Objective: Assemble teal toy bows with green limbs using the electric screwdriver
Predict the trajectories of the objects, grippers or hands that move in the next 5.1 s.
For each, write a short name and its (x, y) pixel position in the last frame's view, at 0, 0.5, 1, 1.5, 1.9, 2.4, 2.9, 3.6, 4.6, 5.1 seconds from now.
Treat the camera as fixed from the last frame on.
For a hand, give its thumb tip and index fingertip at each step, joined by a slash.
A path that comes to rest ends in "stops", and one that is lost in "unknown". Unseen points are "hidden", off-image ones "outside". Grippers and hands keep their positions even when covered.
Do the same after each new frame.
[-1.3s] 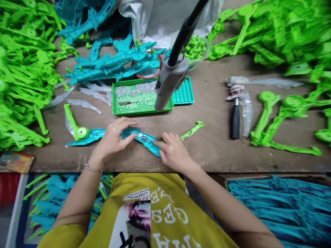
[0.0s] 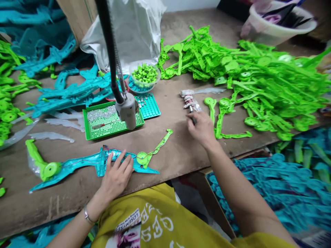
translucent plastic blade insert: (209, 90) (217, 90) (231, 76) (164, 153) (163, 153) (161, 152) (161, 150) (162, 150) (161, 152) (160, 153)
left hand: (132, 168)/(135, 162) (126, 169)/(131, 163) (116, 174)/(119, 165) (137, 165)/(139, 150) (140, 163)/(145, 147) (151, 165)/(155, 157) (150, 164)/(155, 156) (148, 168)/(157, 159) (144, 171)/(153, 165) (140, 170)/(150, 164)
right hand: (189, 120)/(185, 117) (198, 97)/(194, 94) (216, 82)/(219, 76) (169, 148)/(170, 147) (166, 147)/(167, 145) (161, 144)/(169, 146) (164, 132)/(175, 139) (166, 82)/(163, 71) (155, 82)/(152, 67) (170, 97)/(164, 93)

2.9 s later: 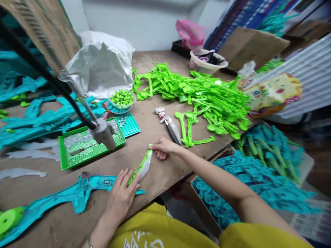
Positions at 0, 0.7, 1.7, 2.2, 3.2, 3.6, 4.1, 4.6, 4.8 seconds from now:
translucent plastic blade insert: (145, 166) (144, 166) (144, 168) (144, 169) (142, 170) (141, 172) (142, 171) stops
green limb cover half: hidden hidden hidden hidden hidden (156, 116) (156, 116) (157, 115) (154, 107)
green plastic limb half: hidden hidden (151, 99) (151, 99) (151, 99) (159, 100) (181, 101) (190, 121) (190, 121)
left hand: (136, 184)/(140, 174) (133, 189)/(141, 177) (130, 194)/(138, 184) (125, 193)/(135, 184) (124, 199)/(134, 188) (113, 203)/(122, 192) (117, 200)/(126, 192) (122, 201)/(133, 192) (121, 201)/(131, 191)
right hand: (146, 148)/(156, 153) (143, 103)/(139, 94) (134, 103)/(130, 92) (148, 116)/(142, 112) (136, 95)/(133, 93) (170, 108)/(169, 105) (187, 115)/(186, 114) (156, 119)/(157, 117) (157, 115)/(159, 112)

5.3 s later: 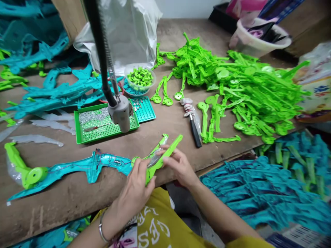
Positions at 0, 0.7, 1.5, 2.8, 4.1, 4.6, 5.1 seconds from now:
teal toy bow with green limbs: (94, 165) (96, 164) (96, 164) (89, 164) (87, 170) (72, 170) (65, 169)
translucent plastic blade insert: (156, 157) (159, 153) (161, 154) (160, 152) (150, 150) (145, 157) (135, 155)
green limb cover half: (163, 158) (156, 151) (158, 150) (155, 148) (147, 148) (142, 153) (132, 150)
left hand: (151, 175)/(154, 161) (145, 166)/(151, 159) (148, 166)/(151, 157) (140, 172)/(136, 164) (134, 159)/(134, 158) (129, 162)/(129, 160) (116, 162)/(117, 161)
right hand: (162, 158)/(161, 150) (164, 136)/(168, 134) (168, 133)/(168, 135) (148, 154)/(150, 151) (136, 159)/(136, 161) (150, 138)/(152, 142) (142, 130)/(149, 124)

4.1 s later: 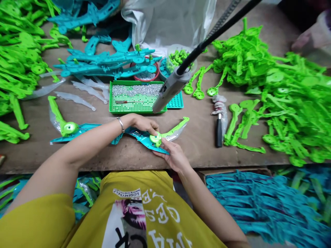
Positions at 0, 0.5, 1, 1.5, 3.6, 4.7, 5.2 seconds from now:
teal toy bow with green limbs: (118, 134) (108, 130) (99, 128) (98, 131) stops
gray electric screwdriver: (172, 87) (172, 87) (172, 87) (172, 80) (155, 135) (169, 82) (181, 103)
translucent plastic blade insert: (176, 134) (168, 138) (158, 134) (153, 133) hidden (156, 131) (154, 134)
green limb cover half: (172, 131) (165, 135) (155, 130) (152, 128) (140, 136) (155, 127) (154, 127)
left hand: (158, 137)/(156, 137) (153, 138)/(151, 138) (140, 135)/(140, 136) (145, 147)/(138, 129) (143, 146)/(139, 133) (150, 139)/(148, 131) (150, 139)/(149, 132)
right hand: (161, 137)/(157, 140) (178, 122)/(177, 127) (172, 113)/(178, 110) (154, 96)/(159, 83) (134, 142)/(140, 138) (156, 88)/(161, 86) (164, 115)/(167, 109)

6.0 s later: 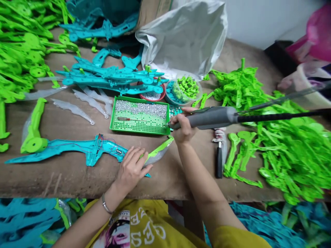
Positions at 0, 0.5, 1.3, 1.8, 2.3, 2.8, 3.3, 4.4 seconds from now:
teal toy bow with green limbs: (95, 149) (95, 149) (96, 149) (97, 149) (92, 152) (126, 159) (133, 164) (135, 163)
gray electric screwdriver: (208, 118) (198, 115) (219, 129) (200, 136) (172, 138) stops
translucent plastic blade insert: (159, 155) (158, 156) (158, 155) (160, 156) (151, 161) (184, 158) (193, 156) (191, 161)
green limb cover half: (158, 149) (157, 150) (159, 149) (159, 151) (148, 158) (181, 155) (189, 154) (189, 156)
left hand: (149, 163)/(149, 154) (149, 163)/(149, 155) (149, 163)/(150, 154) (152, 168)/(149, 156) (79, 176)/(90, 163) (118, 187)/(127, 180) (115, 150)/(123, 143) (130, 150)/(136, 150)
right hand: (180, 113)/(183, 111) (174, 113)/(178, 110) (185, 127)/(190, 127) (176, 129)/(179, 124) (138, 164)/(140, 148) (159, 172)/(158, 160) (172, 158)/(165, 152) (161, 165)/(152, 155)

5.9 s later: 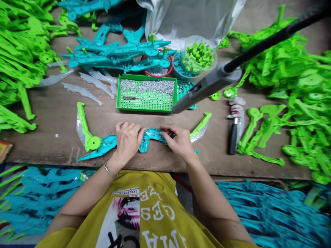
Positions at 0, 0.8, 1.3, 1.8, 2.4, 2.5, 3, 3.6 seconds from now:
left hand: (145, 129)/(142, 132) (144, 128)/(141, 131) (143, 130)/(143, 125) (134, 135)/(143, 127) (136, 136)/(144, 126) (136, 136)/(142, 127) (139, 135)/(143, 127) (146, 140)/(146, 137)
right hand: (163, 132)/(160, 129) (159, 142)/(158, 133) (156, 138)/(155, 139) (157, 137)/(155, 137) (156, 135)/(153, 132) (155, 135)/(150, 129) (148, 142)/(141, 137) (152, 138)/(155, 133)

